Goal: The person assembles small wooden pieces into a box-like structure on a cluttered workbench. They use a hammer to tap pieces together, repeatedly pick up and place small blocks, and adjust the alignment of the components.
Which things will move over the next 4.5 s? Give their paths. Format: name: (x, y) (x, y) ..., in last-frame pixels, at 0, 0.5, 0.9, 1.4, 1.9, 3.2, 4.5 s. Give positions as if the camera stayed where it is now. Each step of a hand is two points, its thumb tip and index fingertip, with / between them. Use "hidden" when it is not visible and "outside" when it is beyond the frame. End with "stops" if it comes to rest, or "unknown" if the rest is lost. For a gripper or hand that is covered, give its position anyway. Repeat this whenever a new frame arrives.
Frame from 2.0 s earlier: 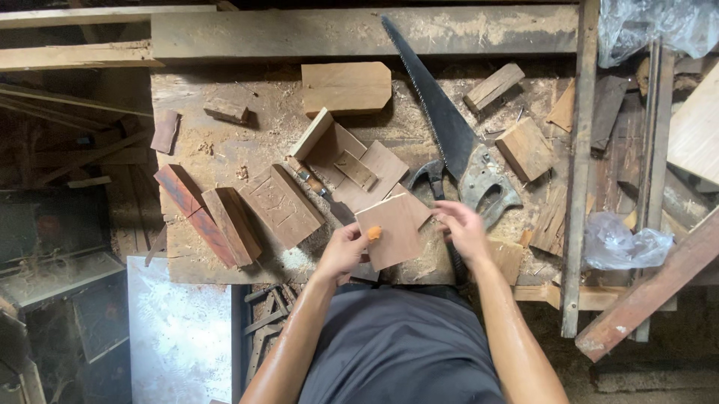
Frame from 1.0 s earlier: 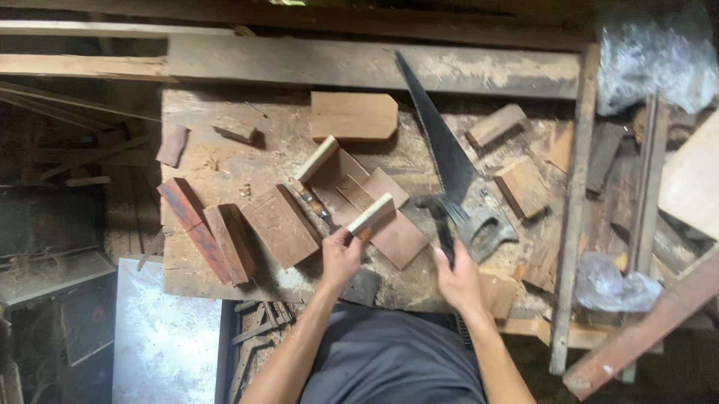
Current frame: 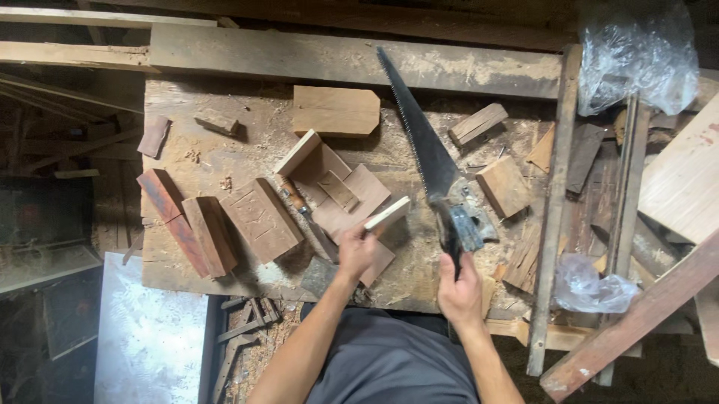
square plywood panel: (388, 218) (388, 234) (390, 228) (394, 231) (394, 231) (402, 220) (392, 222)
claw hammer with black handle: (452, 241) (442, 252) (444, 244) (450, 253) (448, 242) (463, 255) (453, 238)
right hand: (444, 255)/(447, 248) (441, 264)/(448, 252) (442, 262)/(448, 248) (440, 269)/(444, 262) (454, 267)/(453, 263) (445, 262)/(449, 255) (455, 253)/(457, 262)

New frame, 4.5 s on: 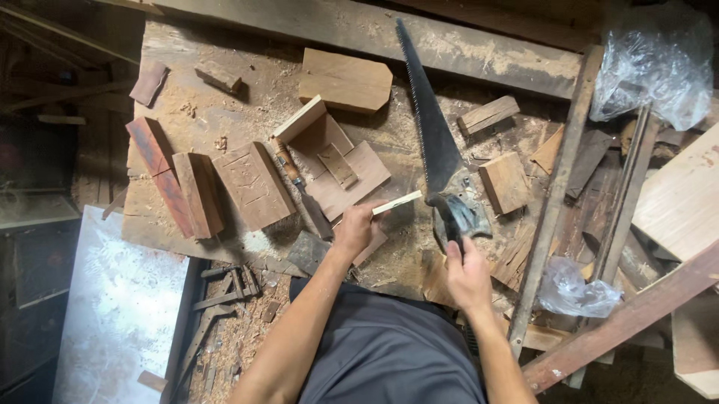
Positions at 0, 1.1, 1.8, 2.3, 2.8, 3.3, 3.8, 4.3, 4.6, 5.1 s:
square plywood panel: (394, 208) (401, 214) (403, 214) (395, 213) (403, 216) (405, 214) (408, 215) stops
claw hammer with black handle: (454, 230) (452, 244) (452, 244) (438, 229) (451, 249) (429, 236) (459, 249) (431, 247) (450, 260) (433, 240)
left hand: (383, 212)/(390, 200) (384, 220)/(392, 206) (391, 219)/(398, 205) (393, 217)/(396, 205) (390, 221)/(399, 208) (389, 222)/(398, 209) (389, 222)/(397, 208) (390, 223)/(399, 211) stops
right hand: (454, 245)/(453, 255) (431, 254)/(431, 244) (431, 255)/(433, 256) (436, 252)/(443, 253) (428, 263)/(429, 250) (427, 258)/(434, 262) (440, 261)/(439, 267) (433, 263)/(440, 259) (431, 273)/(438, 260) (429, 260)/(436, 262)

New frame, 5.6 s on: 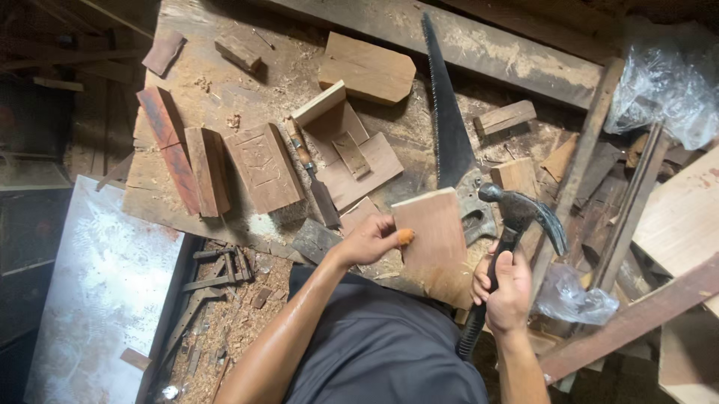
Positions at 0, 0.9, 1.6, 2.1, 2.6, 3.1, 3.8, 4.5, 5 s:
square plywood panel: (430, 230) (431, 256) (425, 258) (416, 220) (400, 203) (404, 204) (400, 211) (405, 209) (409, 205)
claw hammer with black handle: (507, 241) (495, 233) (488, 233) (486, 220) (455, 225) (450, 229) (437, 233) (426, 237) (450, 261)
left hand: (409, 237)/(411, 244) (414, 250)/(427, 210) (414, 246)/(428, 211) (402, 232)/(407, 223) (390, 209)/(395, 192) (385, 214)/(399, 196) stops
right hand: (508, 252)/(492, 252) (461, 252)/(480, 243) (455, 253)/(474, 243) (460, 230)/(467, 223) (440, 235)/(444, 220) (450, 244)/(451, 240) (437, 250)/(443, 240) (425, 253)/(434, 249) (431, 261)/(439, 245)

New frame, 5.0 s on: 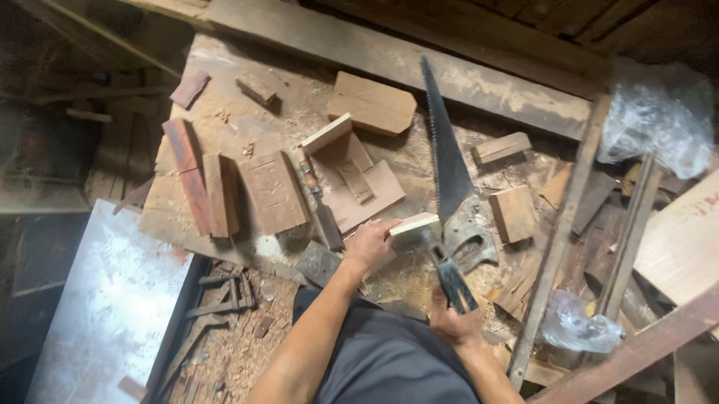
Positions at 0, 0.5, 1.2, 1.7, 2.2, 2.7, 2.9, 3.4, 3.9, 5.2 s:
claw hammer with black handle: (452, 283) (423, 258) (417, 265) (458, 271) (462, 258) (424, 256) (442, 275) (448, 257) (459, 259) (434, 263)
right hand: (433, 282)/(441, 267) (426, 280)/(436, 269) (423, 285)/(431, 274) (438, 283)/(443, 275) (455, 270)/(455, 264) (431, 280)/(436, 269) (433, 279)/(438, 265) (444, 278)/(450, 283) (453, 268)/(456, 259) (437, 282)/(444, 271)

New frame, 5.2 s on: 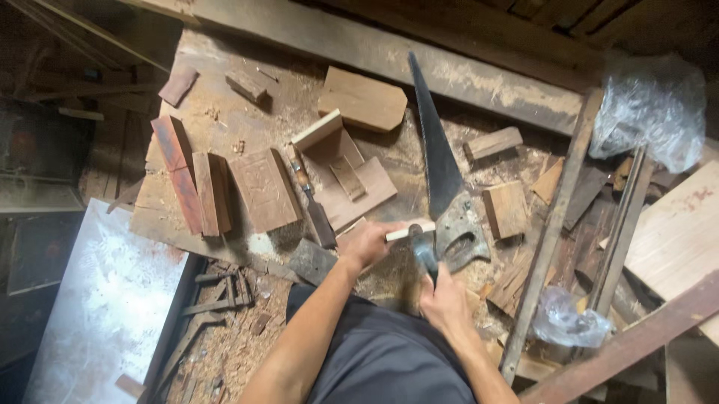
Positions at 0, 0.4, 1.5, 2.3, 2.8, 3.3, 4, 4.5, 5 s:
square plywood panel: (409, 233) (407, 230) (362, 245) (349, 229) (364, 226) (368, 231) (352, 252) (370, 252) (361, 248)
claw hammer with black handle: (428, 258) (423, 254) (413, 226) stops
left hand: (397, 237)/(407, 224) (392, 236)/(405, 223) (346, 236)/(354, 212) (320, 215)/(334, 198) (328, 219)/(337, 204) (337, 247)/(343, 187) (328, 264)/(359, 194) (329, 229)/(361, 212) (344, 253)/(361, 223)
right hand: (431, 276)/(437, 266) (423, 272)/(431, 267) (387, 246)/(393, 227) (362, 247)/(370, 232) (371, 249)/(381, 234) (381, 252)/(390, 248) (350, 290)/(377, 221) (357, 291)/(393, 217) (352, 283)/(385, 217)

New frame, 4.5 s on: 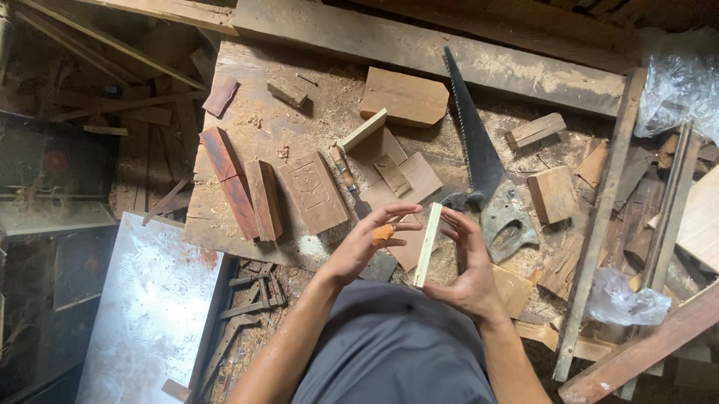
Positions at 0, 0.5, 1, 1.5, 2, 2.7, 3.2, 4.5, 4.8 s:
square plywood panel: (428, 245) (418, 241) (416, 241) (422, 238) (417, 243) (413, 241) (435, 255) (411, 212) (411, 212)
left hand: (388, 225)/(413, 206) (402, 247)/(413, 217) (390, 250)/(411, 216) (402, 250)/(411, 221) (391, 232)/(405, 214) (387, 238)/(404, 213) (394, 224)/(402, 221) (370, 226)/(372, 214) (377, 231)/(380, 223)
right hand: (418, 284)/(448, 208) (411, 276)/(443, 209) (410, 273)/(441, 210) (414, 276)/(435, 214) (415, 277)/(432, 217) (412, 276)/(428, 219) (456, 280)/(430, 234) (454, 230)/(465, 221) (456, 234)/(467, 222)

